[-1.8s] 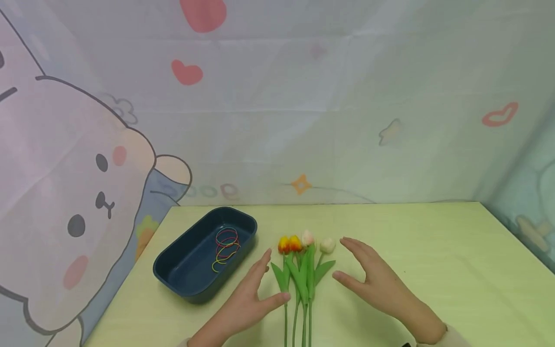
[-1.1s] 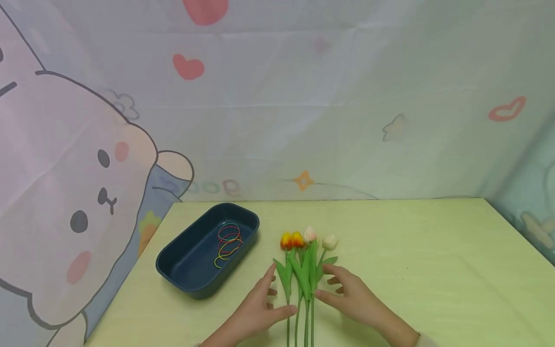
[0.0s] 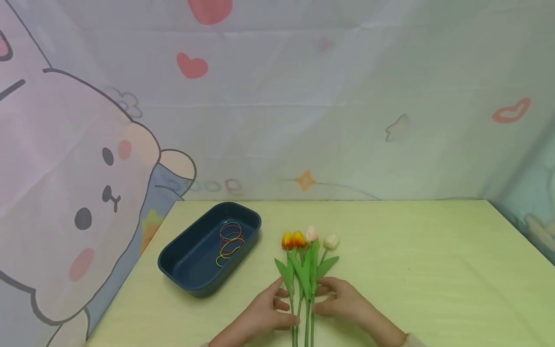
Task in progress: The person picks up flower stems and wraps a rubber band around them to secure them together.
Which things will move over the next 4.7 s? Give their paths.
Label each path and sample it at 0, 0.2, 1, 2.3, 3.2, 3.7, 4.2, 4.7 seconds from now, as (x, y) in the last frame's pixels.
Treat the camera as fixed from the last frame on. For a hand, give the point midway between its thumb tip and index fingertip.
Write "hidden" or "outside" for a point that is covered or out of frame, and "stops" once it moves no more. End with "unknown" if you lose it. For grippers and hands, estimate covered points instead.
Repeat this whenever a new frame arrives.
bunch of artificial tulips: (304, 276) (304, 275) (302, 274) (302, 271) (304, 259) (311, 262) (313, 259) (319, 256)
left hand: (289, 288) (291, 287) (300, 290) (301, 289) (300, 280) (306, 286) (307, 286) (311, 288)
right hand: (309, 286) (307, 286) (303, 287) (302, 283) (306, 274) (300, 282) (300, 280) (306, 280)

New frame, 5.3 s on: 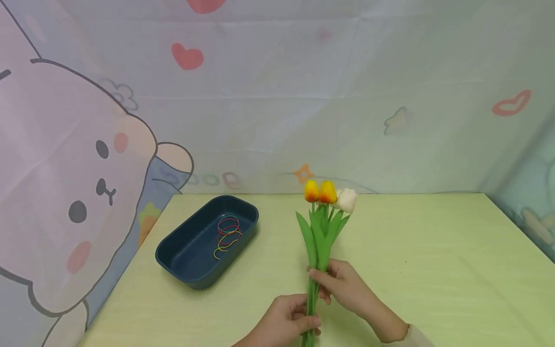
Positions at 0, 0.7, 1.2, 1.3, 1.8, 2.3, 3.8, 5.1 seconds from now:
bunch of artificial tulips: (322, 248) (329, 246) (331, 250) (331, 250) (331, 245) (338, 242) stops
left hand: (318, 306) (313, 305) (301, 307) (301, 306) (308, 299) (296, 278) (220, 235) (220, 247)
right hand: (306, 270) (306, 269) (313, 281) (313, 281) (308, 270) (317, 269) stops

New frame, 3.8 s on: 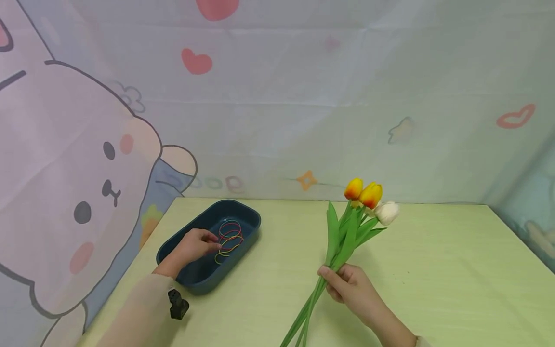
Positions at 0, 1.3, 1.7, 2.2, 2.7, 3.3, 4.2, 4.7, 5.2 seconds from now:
bunch of artificial tulips: (344, 248) (345, 247) (344, 246) (352, 244) (356, 242) (360, 238) (372, 235) (379, 234) (371, 237)
yellow rubber band: (227, 252) (227, 252) (226, 251) (225, 251) (216, 252) (229, 242) (275, 294) (293, 336) (306, 342)
left hand: (222, 239) (221, 252) (220, 251) (218, 243) (214, 235) (226, 225) (273, 271) (293, 306) (312, 321)
right hand: (320, 271) (322, 273) (322, 272) (328, 266) (329, 263) (334, 260) (342, 253) (347, 251) (343, 254)

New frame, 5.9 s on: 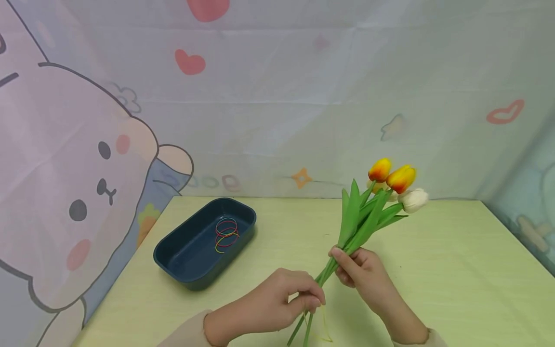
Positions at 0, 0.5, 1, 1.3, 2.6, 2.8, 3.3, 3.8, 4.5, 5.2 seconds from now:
bunch of artificial tulips: (357, 236) (344, 242) (337, 248) (335, 248) (377, 231) (384, 232) (392, 235) (388, 232) (364, 238) (362, 244)
yellow rubber band: (323, 322) (311, 301) (300, 288) (299, 288) (335, 260) (335, 257) (342, 269) (333, 267) (317, 276) (322, 290)
left hand: (316, 298) (310, 271) (296, 253) (291, 249) (313, 265) (324, 272) (342, 287) (330, 280) (299, 263) (292, 252)
right hand: (334, 257) (321, 264) (315, 269) (316, 272) (344, 240) (348, 236) (353, 234) (345, 237) (331, 254) (339, 265)

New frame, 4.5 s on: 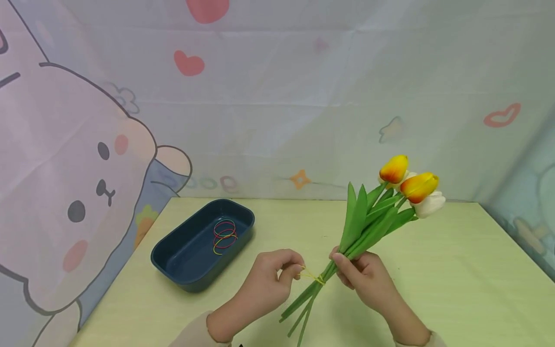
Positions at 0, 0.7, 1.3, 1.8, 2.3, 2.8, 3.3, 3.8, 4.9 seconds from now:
bunch of artificial tulips: (362, 240) (360, 246) (380, 238) (395, 241) (392, 235) (381, 229) (372, 234) (383, 232) (403, 242)
yellow rubber band: (316, 278) (320, 292) (341, 257) (340, 254) (334, 257) (327, 269) (328, 279) (336, 263) (334, 254)
left hand: (297, 264) (290, 254) (318, 264) (333, 277) (323, 276) (302, 267) (295, 262) (312, 258) (325, 268)
right hand: (329, 255) (337, 267) (351, 239) (355, 234) (348, 237) (341, 243) (340, 250) (350, 241) (350, 237)

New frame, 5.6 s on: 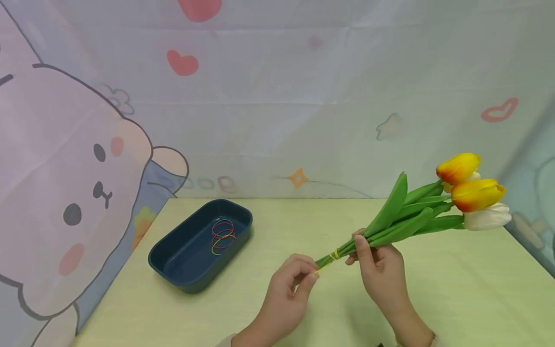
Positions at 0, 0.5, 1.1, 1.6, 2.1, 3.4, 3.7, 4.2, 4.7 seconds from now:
bunch of artificial tulips: (395, 228) (391, 223) (386, 223) (393, 220) (393, 222) (389, 222) (378, 227) (357, 237) hidden
yellow rubber band: (332, 257) (332, 266) (331, 271) (334, 271) (335, 270) (337, 271) (330, 280) (317, 292) hidden
left hand: (315, 271) (309, 274) (303, 283) (302, 287) (294, 284) (295, 281) (302, 283) (301, 286) unknown
right hand: (346, 234) (349, 233) (348, 236) (353, 234) (355, 233) (355, 236) (345, 241) (327, 253) unknown

